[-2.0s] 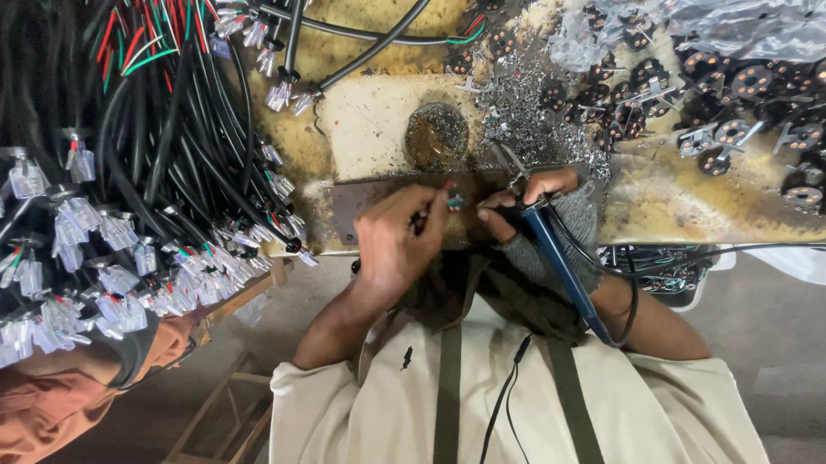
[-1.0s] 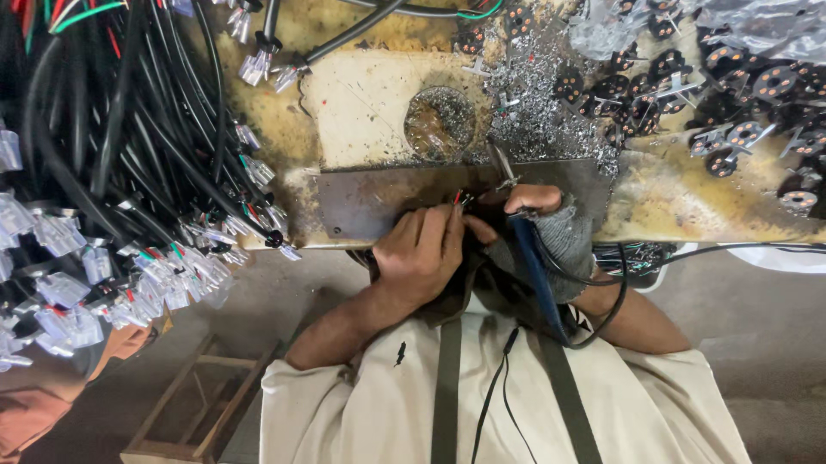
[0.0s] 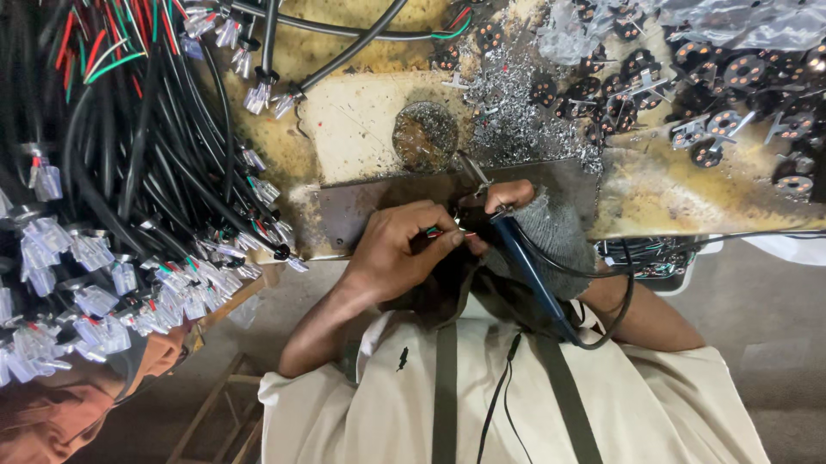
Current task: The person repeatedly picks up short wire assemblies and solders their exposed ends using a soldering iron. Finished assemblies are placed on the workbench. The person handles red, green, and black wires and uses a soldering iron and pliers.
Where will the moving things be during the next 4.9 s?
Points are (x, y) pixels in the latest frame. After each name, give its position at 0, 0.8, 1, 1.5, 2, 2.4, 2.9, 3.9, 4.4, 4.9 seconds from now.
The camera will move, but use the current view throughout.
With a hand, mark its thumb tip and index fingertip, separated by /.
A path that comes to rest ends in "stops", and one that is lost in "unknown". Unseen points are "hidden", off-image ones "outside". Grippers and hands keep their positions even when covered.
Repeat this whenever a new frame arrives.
blue-handled soldering iron: (519, 250) (558, 296) (569, 299) (608, 280) (608, 278) (602, 274) (595, 280) (626, 228) (619, 169) (567, 229)
black cable with clear connector and colored leads: (421, 238) (451, 240) (452, 238) (456, 235) (457, 234) (456, 232) (456, 230) (458, 225) (468, 217) (467, 216)
left hand: (457, 238)/(451, 235) (468, 226)/(457, 225) (469, 225)/(458, 222) (473, 220)/(458, 219) (472, 222)/(459, 220) (472, 218)/(457, 218) (472, 216)/(457, 216) (474, 210)/(460, 214) (481, 204)/(465, 205) (481, 207)/(466, 205)
right hand: (477, 230)/(490, 226) (530, 257)/(534, 261) (546, 245)/(554, 243) (561, 234)/(573, 230) (559, 252)/(574, 241) (540, 253)/(553, 245) (556, 236)/(568, 234) (548, 204)/(562, 185) (615, 96)/(618, 96) (547, 195)/(557, 192)

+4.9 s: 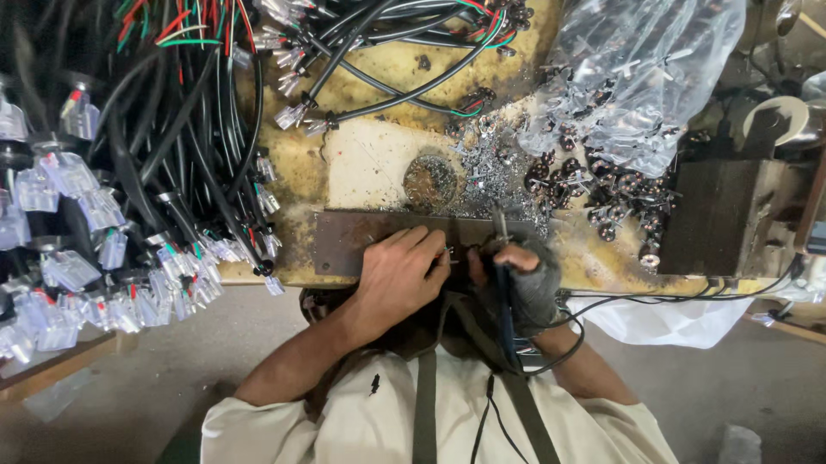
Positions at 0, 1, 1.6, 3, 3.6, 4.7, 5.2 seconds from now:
blue-handled soldering iron: (503, 287) (517, 288) (515, 307) (489, 273) (483, 275) (533, 271) (508, 281)
black cable with clear connector and colored leads: (432, 264) (427, 264) (433, 265) (377, 175) hidden hidden hidden
black cable with clear connector and colored leads: hidden hidden hidden hidden (109, 149) (395, 308) (402, 268)
round black contact disc: (450, 254) (450, 254) (450, 254) (522, 133) hidden hidden hidden
round black contact disc: hidden (496, 246) (519, 233) (480, 237) stops
left hand: (444, 258)/(433, 254) (440, 253)/(427, 254) (444, 254)/(434, 256) (413, 189)/(405, 178) (134, 159)/(117, 162) (395, 311)/(376, 326) (424, 244)/(427, 237)
right hand: (489, 258)/(497, 257) (491, 255)/(518, 252) (509, 268)/(503, 244) (445, 235)/(484, 220) (444, 238)/(475, 227) (478, 242)/(518, 225) (454, 264)/(482, 242)

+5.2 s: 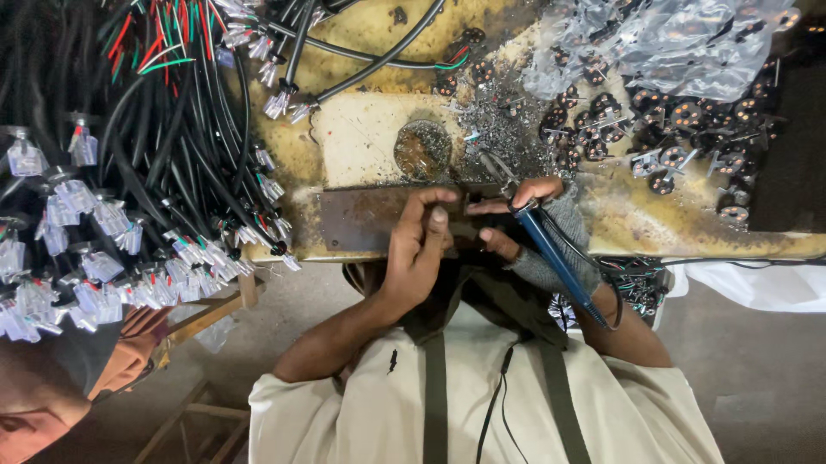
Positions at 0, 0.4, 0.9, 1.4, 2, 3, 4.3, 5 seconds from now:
blue-handled soldering iron: (546, 245) (538, 252) (555, 238) (552, 237) (554, 246) (534, 258) (561, 298) (559, 311)
black cable with clear connector and colored leads: (423, 238) (448, 246) (430, 251) (442, 249) (443, 255) (402, 205) (447, 243) (452, 243)
round black contact disc: (474, 201) (474, 201) (474, 201) (474, 201) (474, 201) (474, 216) (476, 224) (476, 224)
left hand: (442, 212)/(451, 203) (452, 222)/(462, 183) (467, 232)/(455, 222) (462, 238)/(465, 226) (475, 240)/(470, 225) (423, 184)/(412, 186) (472, 231)/(461, 227) (474, 232)/(459, 232)
right hand: (484, 230)/(512, 203) (474, 245)/(514, 215) (489, 228)/(523, 203) (492, 228)/(530, 192) (495, 224)/(540, 206) (504, 232)/(519, 213) (521, 264)/(533, 263) (539, 277)/(553, 274)

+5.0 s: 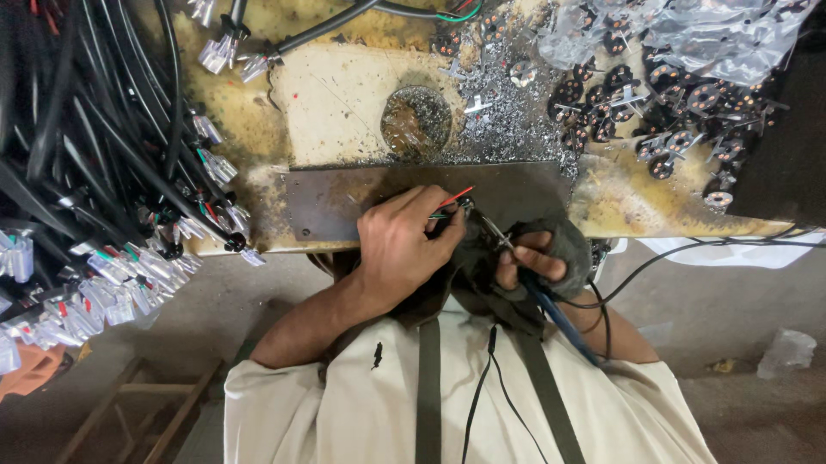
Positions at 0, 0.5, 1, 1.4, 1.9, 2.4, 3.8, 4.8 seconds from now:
blue-handled soldering iron: (536, 286) (538, 283) (544, 284) (547, 263) (518, 245) (537, 251) (533, 251) (512, 245)
black cable with clear connector and colored leads: (434, 223) (434, 223) (437, 222) (440, 224) (438, 218) (432, 227) (430, 241) (424, 243)
left hand: (458, 210)/(442, 210) (459, 210)/(445, 208) (460, 209)/(443, 207) (460, 210)/(443, 211) (451, 220)/(440, 204) (457, 220)/(455, 198) (452, 216)/(451, 207) (445, 213)/(443, 211)
right hand: (516, 251)/(532, 250) (520, 240)/(531, 241) (517, 242)/(533, 245) (513, 237)/(540, 214) (452, 216)/(460, 206) (488, 213)/(478, 208) (470, 215)/(470, 210) (473, 208)/(473, 209)

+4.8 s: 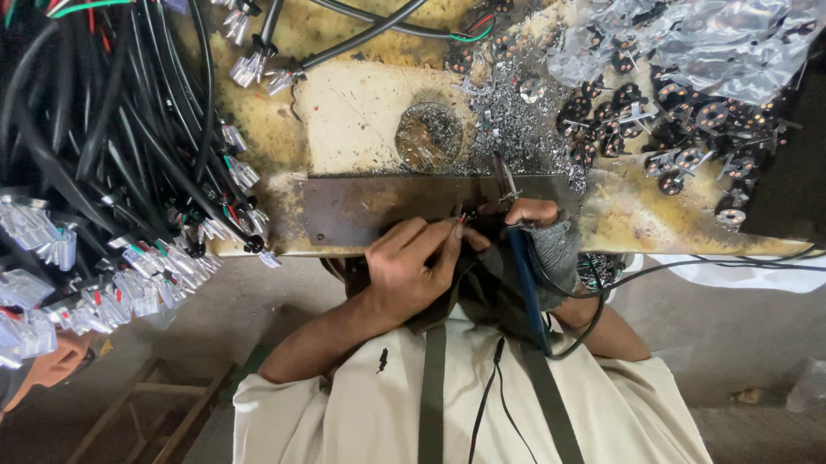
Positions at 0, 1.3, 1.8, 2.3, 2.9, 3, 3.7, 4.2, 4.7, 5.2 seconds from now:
blue-handled soldering iron: (523, 258) (544, 298) (560, 296) (547, 297) (555, 302) (547, 303) (562, 299) (568, 295) (562, 296) (547, 275)
black cable with clear connector and colored leads: (435, 251) (444, 242) stops
right hand: (485, 220)/(485, 221) (515, 252)/(530, 248) (517, 260)/(526, 263) (516, 258)/(530, 251) (521, 260)/(520, 269) (522, 258)/(522, 261) (516, 267)/(529, 253) (521, 261)/(534, 251) (525, 258)/(536, 250) (510, 253)/(535, 230)

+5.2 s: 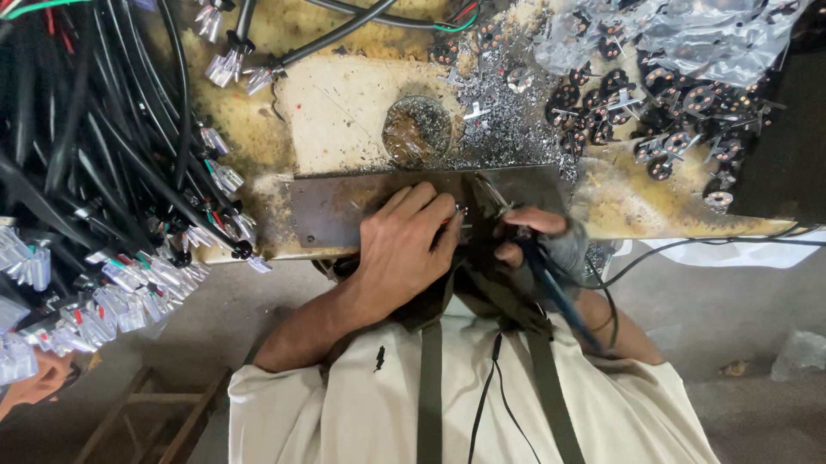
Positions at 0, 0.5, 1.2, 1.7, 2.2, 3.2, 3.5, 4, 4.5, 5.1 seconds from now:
blue-handled soldering iron: (539, 266) (605, 175) (558, 243) (530, 270) (554, 237) (520, 235) (524, 227) (520, 237) (562, 215) (552, 218)
black cable with clear connector and colored leads: (438, 235) (445, 230) (447, 225) (451, 227) (455, 229) (389, 249) (285, 17) outside stops
black cable with clear connector and colored leads: hidden hidden hidden hidden hidden hidden hidden (111, 163) (434, 239) (438, 214)
round black contact disc: (461, 211) (461, 211) (461, 211) (461, 211) (461, 211) (463, 204) outside outside stops
round black contact disc: hidden (553, 122) (535, 174) (522, 210) (505, 207) (490, 202) (488, 190) (464, 194) stops
left hand: (456, 219)/(444, 219) (461, 216)/(449, 215) (462, 215)/(450, 215) (462, 216)/(452, 214) (462, 217)/(452, 217) (422, 255)/(405, 238) (346, 122)/(338, 30) (153, 161)/(133, 161) (443, 248)/(438, 237) (469, 205)/(465, 196)
right hand: (502, 245)/(525, 221) (577, 119)/(611, 127) (542, 190)/(533, 185) (520, 230)/(518, 206) (492, 204)/(550, 182) (471, 200)/(506, 181) (473, 186)/(513, 167) (464, 197)/(507, 179) (508, 178)/(551, 160) (493, 191)/(531, 169)

